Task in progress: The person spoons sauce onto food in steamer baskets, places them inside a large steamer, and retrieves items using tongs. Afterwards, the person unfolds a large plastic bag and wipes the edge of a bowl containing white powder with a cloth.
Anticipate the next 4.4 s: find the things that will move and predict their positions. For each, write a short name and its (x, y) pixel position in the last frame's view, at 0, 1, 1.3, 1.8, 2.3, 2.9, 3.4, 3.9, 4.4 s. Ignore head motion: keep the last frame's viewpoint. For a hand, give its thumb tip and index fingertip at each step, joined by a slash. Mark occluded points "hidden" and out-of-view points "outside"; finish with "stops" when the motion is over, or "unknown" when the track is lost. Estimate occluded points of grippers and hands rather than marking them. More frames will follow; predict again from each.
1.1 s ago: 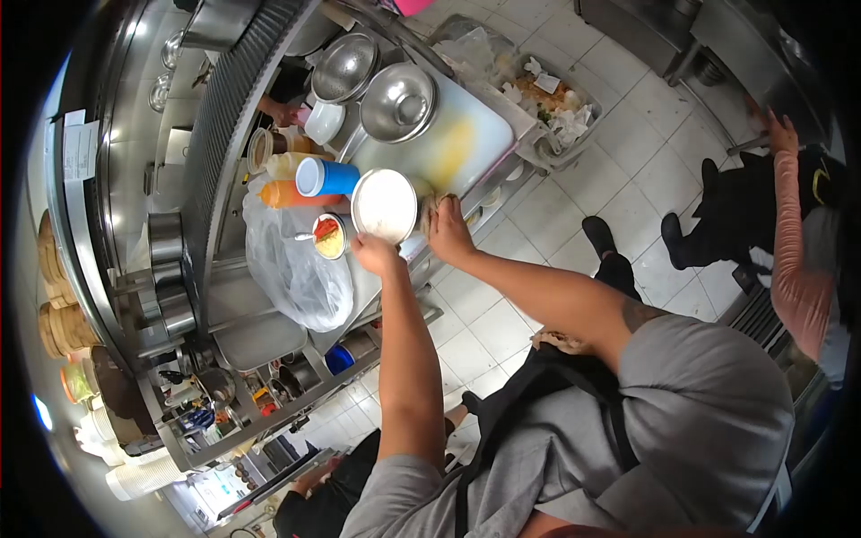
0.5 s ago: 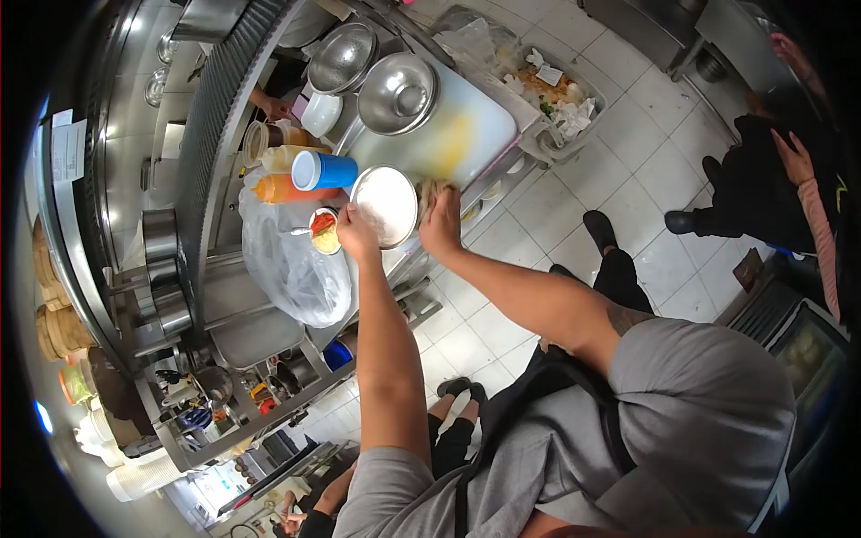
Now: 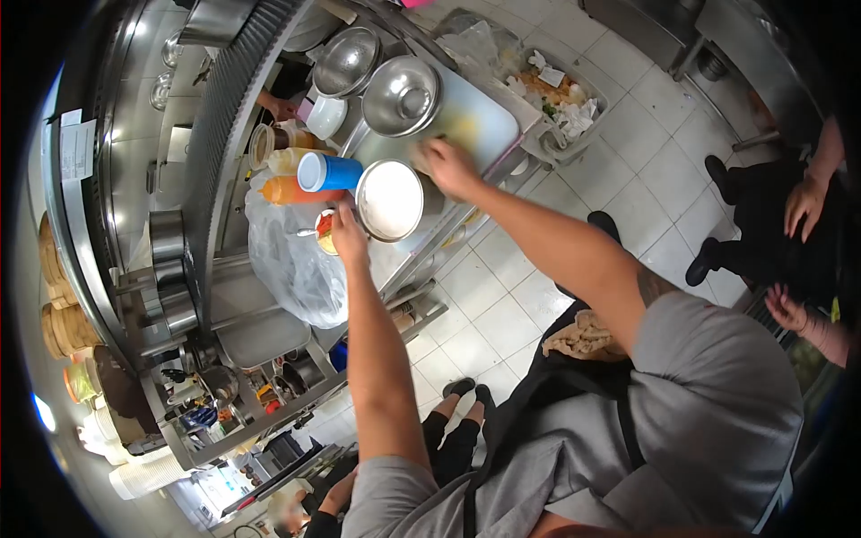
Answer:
brown wiping cloth: (421, 156) (413, 158) (429, 211) (402, 158) (439, 200) (420, 258) (482, 259) (420, 211) (430, 193)
left hand: (348, 206)/(353, 204) (350, 202)/(359, 198) (366, 231)/(369, 228) (351, 207)/(359, 207) (353, 234)/(361, 236) (358, 222)/(365, 220) (383, 256)/(377, 253) (402, 228)/(400, 233) (383, 238)/(382, 237)
right hand: (427, 156)/(426, 155) (419, 157)/(421, 155) (431, 215)/(438, 202) (410, 160)/(411, 157) (443, 192)/(445, 188) (426, 244)/(428, 242) (470, 243)/(471, 249) (416, 211)/(432, 194) (405, 168)/(413, 164)

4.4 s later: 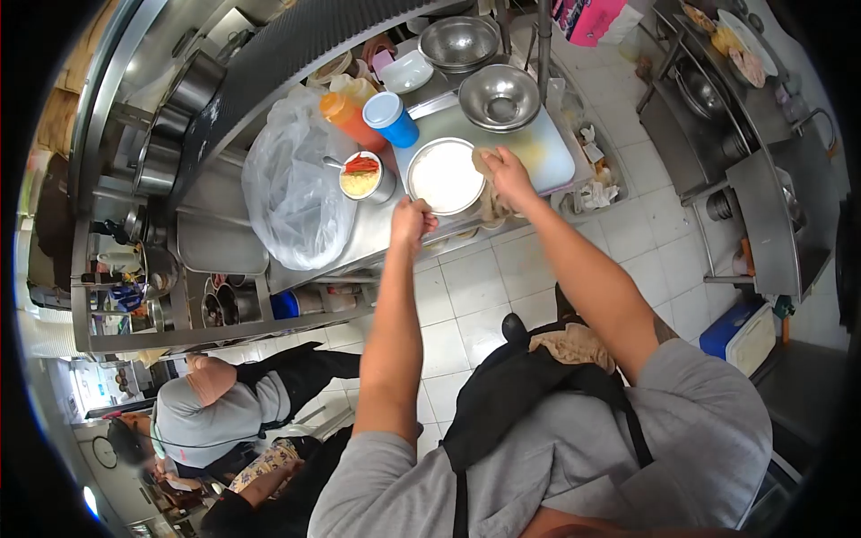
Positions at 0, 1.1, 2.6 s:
metal pot of white powder: (445, 178) (440, 175) (436, 196)
brown wiping cloth: (491, 186) (486, 174) (478, 238)
left hand: (426, 202)/(423, 201) (406, 190)/(400, 184) (411, 241)/(405, 238)
right hand: (486, 154)/(487, 155) (476, 148)/(474, 148) (458, 194)/(443, 202)

